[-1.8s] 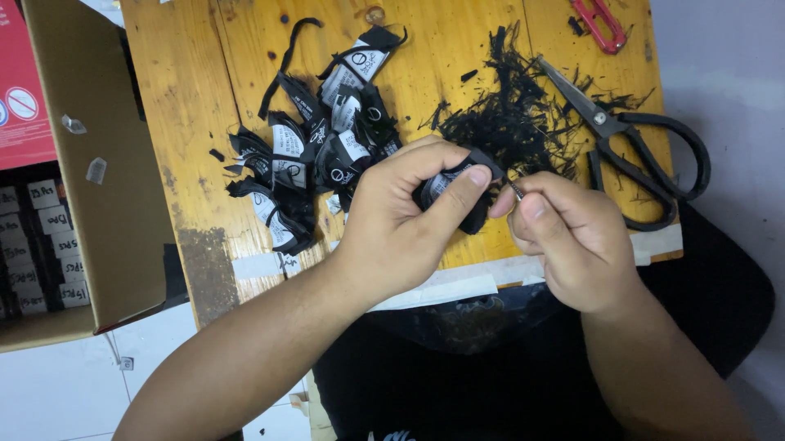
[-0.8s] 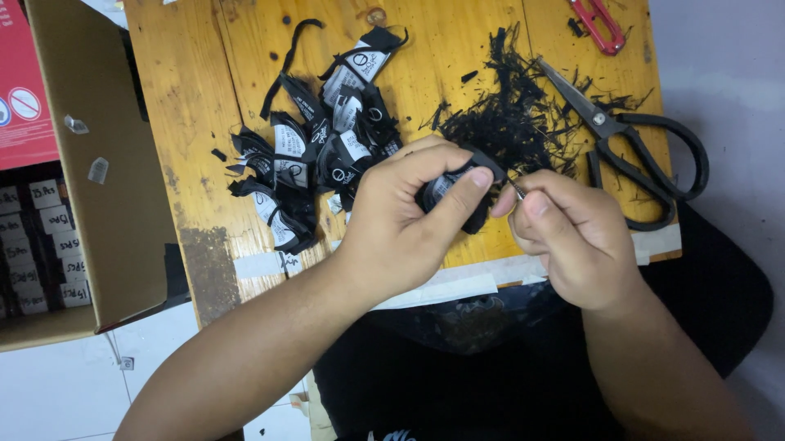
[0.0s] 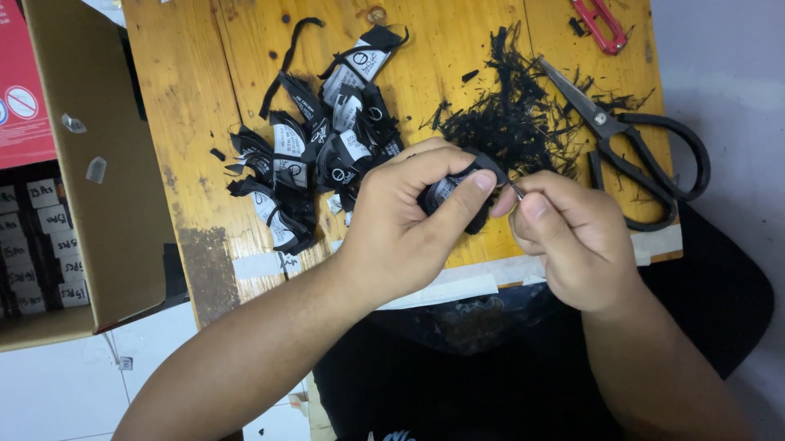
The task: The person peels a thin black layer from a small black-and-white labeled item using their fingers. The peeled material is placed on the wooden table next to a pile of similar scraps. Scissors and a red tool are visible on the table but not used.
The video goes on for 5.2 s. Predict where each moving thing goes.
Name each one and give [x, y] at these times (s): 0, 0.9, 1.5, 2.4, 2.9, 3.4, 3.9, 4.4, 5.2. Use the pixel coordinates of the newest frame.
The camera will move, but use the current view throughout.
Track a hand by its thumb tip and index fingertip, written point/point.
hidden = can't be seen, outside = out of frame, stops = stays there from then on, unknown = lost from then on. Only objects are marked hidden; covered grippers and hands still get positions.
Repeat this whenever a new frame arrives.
black-and-white fabric label bundle: [462, 189] [457, 185] [464, 187] [461, 192] [492, 186] [484, 196] [470, 196] [467, 187] [453, 181]
small black thread snips: [518, 192] [519, 191] [518, 193] [557, 165] [579, 182] [576, 193] [569, 187] [571, 178] [521, 192]
left hand: [488, 176]/[500, 188] [486, 171]/[494, 180] [490, 177]/[503, 193] [478, 189]/[501, 198] [502, 221]/[481, 241] [498, 204]/[494, 178] [500, 192]/[494, 182] [498, 188]/[500, 188] [476, 170]/[482, 173]
right hand: [531, 203]/[497, 212] [531, 202]/[496, 211] [531, 202]/[497, 211] [572, 174]/[526, 179] [530, 192]/[530, 176] [522, 195]/[530, 195] [518, 195]/[525, 189] [528, 185]/[529, 171] [535, 199]/[497, 210]

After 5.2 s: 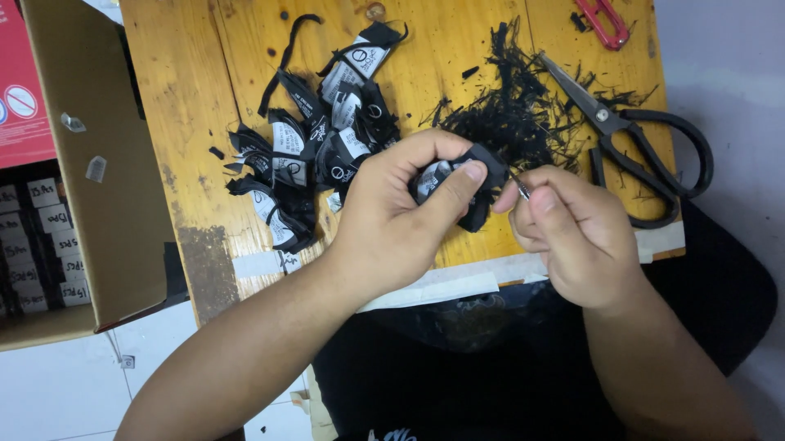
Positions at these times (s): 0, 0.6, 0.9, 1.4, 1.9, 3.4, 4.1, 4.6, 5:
left hand: [477, 168]/[483, 171] [481, 171]/[486, 170] [480, 173]/[486, 172] [477, 170]/[482, 169] [474, 167]/[479, 166] [481, 175]/[488, 180] [488, 178]/[499, 191] [487, 177]/[501, 196] [480, 179]/[491, 179]

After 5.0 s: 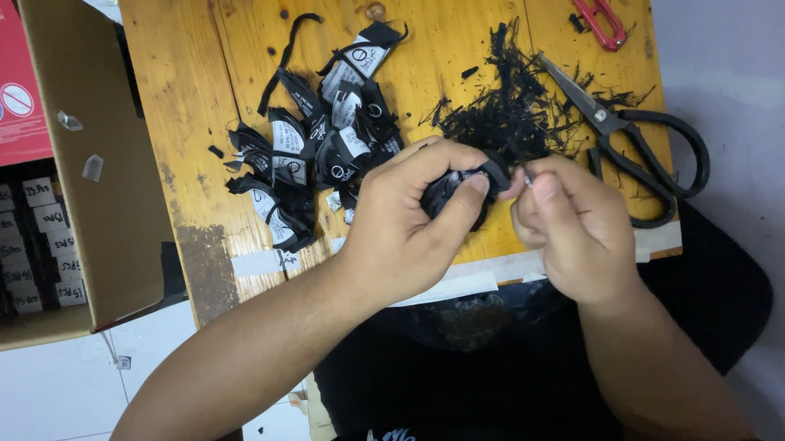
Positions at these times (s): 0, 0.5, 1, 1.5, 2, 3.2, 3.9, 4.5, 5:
black-and-white fabric label bundle: [459, 186] [487, 192] [474, 185] [472, 195] [454, 181] [449, 182] stops
small black thread snips: [529, 179] [563, 180] [569, 183] [569, 178] [532, 183] [509, 187] stops
left hand: [479, 177]/[490, 177] [509, 223]/[481, 227] [497, 187]/[494, 161] [501, 195]/[507, 182] [475, 167]/[484, 169] [470, 165]/[473, 172] stops
right hand: [541, 182]/[511, 207] [518, 188]/[527, 195] [525, 195]/[529, 190] [527, 185]/[527, 186] [548, 182]/[503, 196] [521, 194]/[491, 206] stops

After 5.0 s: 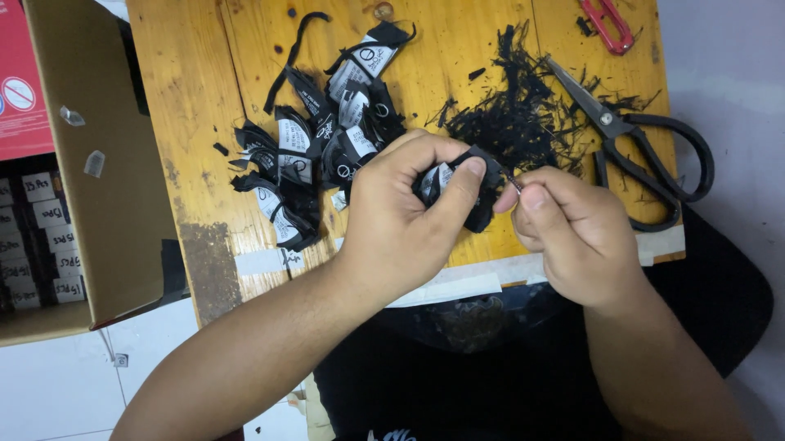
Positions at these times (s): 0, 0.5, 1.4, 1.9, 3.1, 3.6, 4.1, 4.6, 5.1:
black-and-white fabric label bundle: [453, 180] [453, 180] [456, 182] [463, 185] [475, 201] [471, 195] [468, 186] [449, 176] [452, 175]
small black thread snips: [516, 186] [519, 185] [518, 185] [518, 186] [557, 185] [571, 185] [574, 168] [521, 188] [514, 189]
left hand: [476, 162]/[483, 168] [474, 162]/[481, 168] [477, 165]/[487, 170] [474, 161]/[491, 184] [511, 210]/[485, 218] [502, 192]/[508, 171] [497, 188]/[492, 158] [472, 153]/[462, 145] [480, 160]/[464, 131]
right hand: [530, 198]/[498, 210] [532, 195]/[499, 208] [530, 196]/[499, 208] [533, 197]/[499, 203] [522, 192]/[526, 200] [529, 194]/[530, 205] [555, 179]/[529, 186] [532, 199]/[500, 210] [523, 204]/[500, 215]

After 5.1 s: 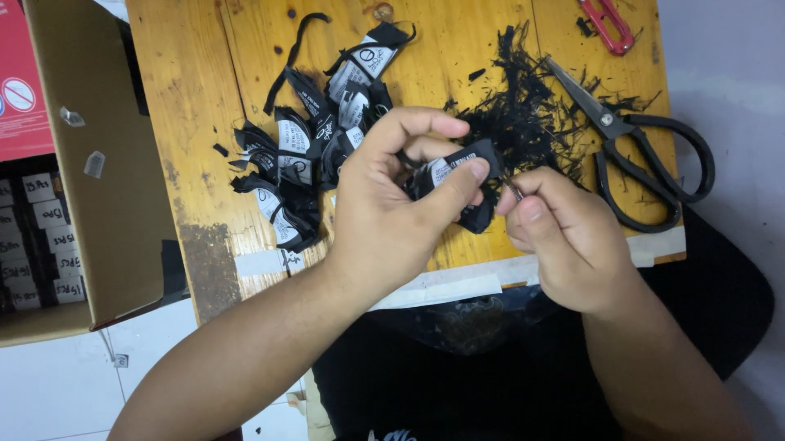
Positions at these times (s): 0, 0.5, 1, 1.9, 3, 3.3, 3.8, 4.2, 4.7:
left hand: [481, 162]/[465, 134] [481, 167]/[478, 150] [489, 172]/[478, 134] [487, 165]/[477, 133] [490, 165]/[473, 125] [490, 167]/[472, 124] [491, 171]/[481, 134] [493, 168]/[478, 128] [489, 169]/[475, 128]
right hand: [524, 206]/[501, 217] [520, 211]/[504, 220] [524, 207]/[506, 221] [521, 206]/[507, 222] [525, 204]/[515, 227] [528, 206]/[510, 226] stops

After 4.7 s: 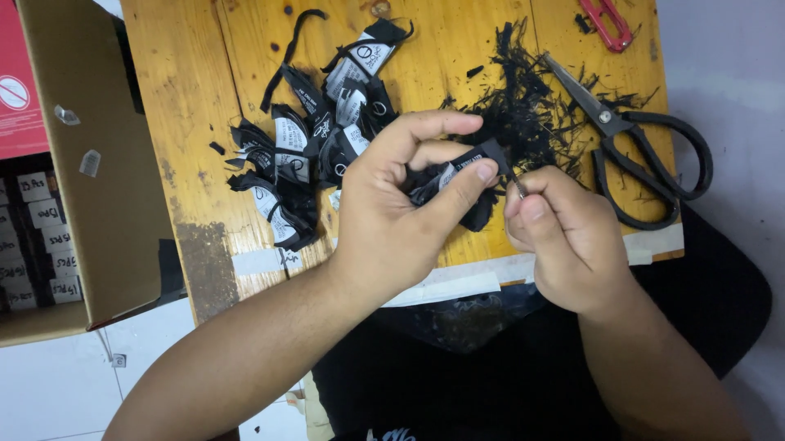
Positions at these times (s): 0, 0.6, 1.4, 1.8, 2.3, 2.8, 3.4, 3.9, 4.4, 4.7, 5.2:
left hand: [488, 166]/[474, 125] [486, 166]/[487, 150] [481, 165]/[485, 160] [480, 163]/[482, 163] [485, 168]/[485, 156] [482, 164]/[486, 155] [480, 163]/[482, 151] [481, 162]/[485, 154] [477, 160]/[480, 151] [481, 164]/[485, 155] [488, 168]/[491, 160]

